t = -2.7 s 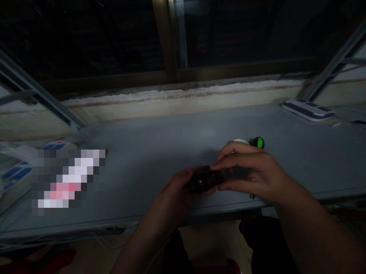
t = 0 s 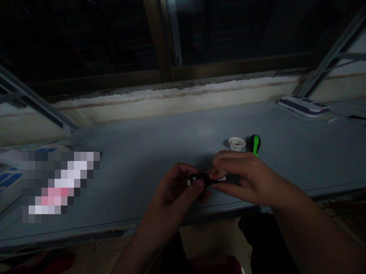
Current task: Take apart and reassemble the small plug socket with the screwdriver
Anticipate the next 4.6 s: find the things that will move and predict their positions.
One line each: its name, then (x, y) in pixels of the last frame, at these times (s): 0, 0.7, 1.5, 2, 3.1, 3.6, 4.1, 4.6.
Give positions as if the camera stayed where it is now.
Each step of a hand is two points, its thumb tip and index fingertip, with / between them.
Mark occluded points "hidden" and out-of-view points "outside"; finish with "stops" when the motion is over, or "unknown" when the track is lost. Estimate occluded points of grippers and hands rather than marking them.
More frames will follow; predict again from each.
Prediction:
black two-pin plug base: (201, 180) (190, 166) (187, 167) (187, 168) (186, 167) (186, 167) (188, 168) (190, 167)
white bulb socket: (237, 144) (237, 144) (217, 164) hidden (226, 158) stops
small dark metal piece: hidden (202, 168) (202, 168) hidden (222, 183) hidden hidden hidden
left hand: (205, 180)/(201, 178) (186, 171)/(180, 171) (183, 169)/(181, 160) (182, 171)/(180, 161) (182, 172)/(178, 161) (183, 172)/(179, 160) (185, 173)/(183, 162) (189, 171)/(182, 161)
right hand: (213, 188)/(216, 186) (235, 147)/(233, 144) (219, 172)/(208, 166) (210, 169)/(204, 166) (227, 183)/(222, 188) (224, 181)/(225, 190) (228, 180)/(223, 188) (221, 184)/(213, 189)

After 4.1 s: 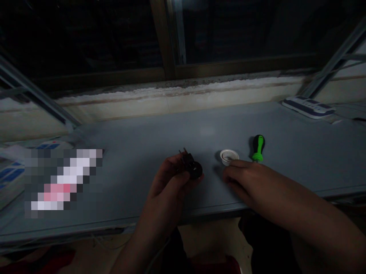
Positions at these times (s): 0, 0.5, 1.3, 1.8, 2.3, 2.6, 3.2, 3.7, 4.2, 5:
black two-pin plug base: (192, 167) (194, 166) (198, 168) (199, 168) (199, 169) (198, 169) (199, 172) stops
white bulb socket: (229, 157) (229, 157) hidden hidden hidden hidden hidden hidden hidden (213, 155)
left hand: (189, 171)/(187, 160) (193, 170)/(185, 160) (200, 174)/(194, 159) (203, 175)/(195, 160) (203, 176)/(196, 161) (206, 179)/(196, 160) (207, 182)/(197, 164) (212, 189)/(199, 169) (209, 187)/(197, 168) (209, 183)/(203, 168)
right hand: (231, 180)/(226, 188) (224, 184)/(215, 189) (218, 177)/(214, 181) (213, 174)/(205, 175) (211, 174)/(206, 176) (210, 174)/(206, 174) (210, 175)/(206, 176) (211, 180)/(210, 180) (219, 168)/(215, 159) (219, 161)/(220, 162)

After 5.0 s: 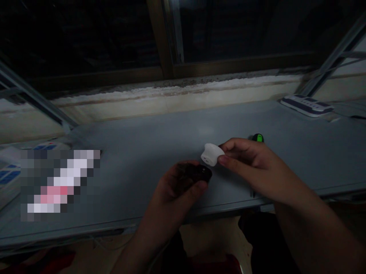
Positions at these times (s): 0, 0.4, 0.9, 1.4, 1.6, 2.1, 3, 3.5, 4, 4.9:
black two-pin plug base: (198, 173) (198, 174) (199, 175) (199, 175) (198, 175) (197, 176) (196, 184) (194, 187) (194, 191) (187, 186)
white bulb socket: (212, 155) (210, 159) (208, 162) (210, 161) (208, 161) (207, 165) (204, 170) (201, 173) (203, 176) (201, 179)
green and black screwdriver: (259, 140) (259, 140) (259, 140) (259, 140) (259, 140) (259, 140) (259, 140) (259, 140) (259, 140) (256, 150)
left hand: (208, 183)/(202, 168) (210, 182)/(206, 168) (208, 184)/(205, 169) (207, 184)/(204, 168) (206, 185)/(205, 168) (206, 183)/(202, 169) (210, 191)/(201, 166) (211, 195)/(199, 159) (212, 197)/(201, 169) (201, 185)/(203, 169)
right hand: (218, 161)/(219, 162) (215, 165)/(220, 168) (216, 169)/(218, 164) (214, 168)/(217, 164) (212, 167)/(215, 166) (214, 175)/(213, 170) (216, 191)/(203, 177) (208, 200)/(196, 174) (211, 201)/(197, 180) (249, 144)/(255, 130)

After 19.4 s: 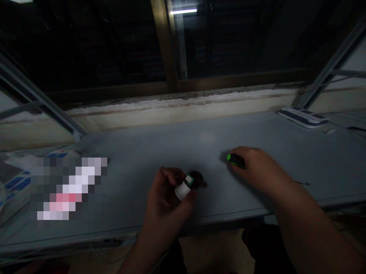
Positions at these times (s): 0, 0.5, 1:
black two-pin plug base: (196, 180) (202, 186) (204, 189)
white bulb socket: (183, 191) (201, 197) (203, 199)
green and black screwdriver: (239, 161) (235, 164) (237, 178)
left hand: (192, 189)/(179, 184) (201, 199)/(202, 181) (201, 203)/(207, 184)
right hand: (232, 162)/(227, 158) (231, 167)/(223, 162) (226, 182)/(223, 181)

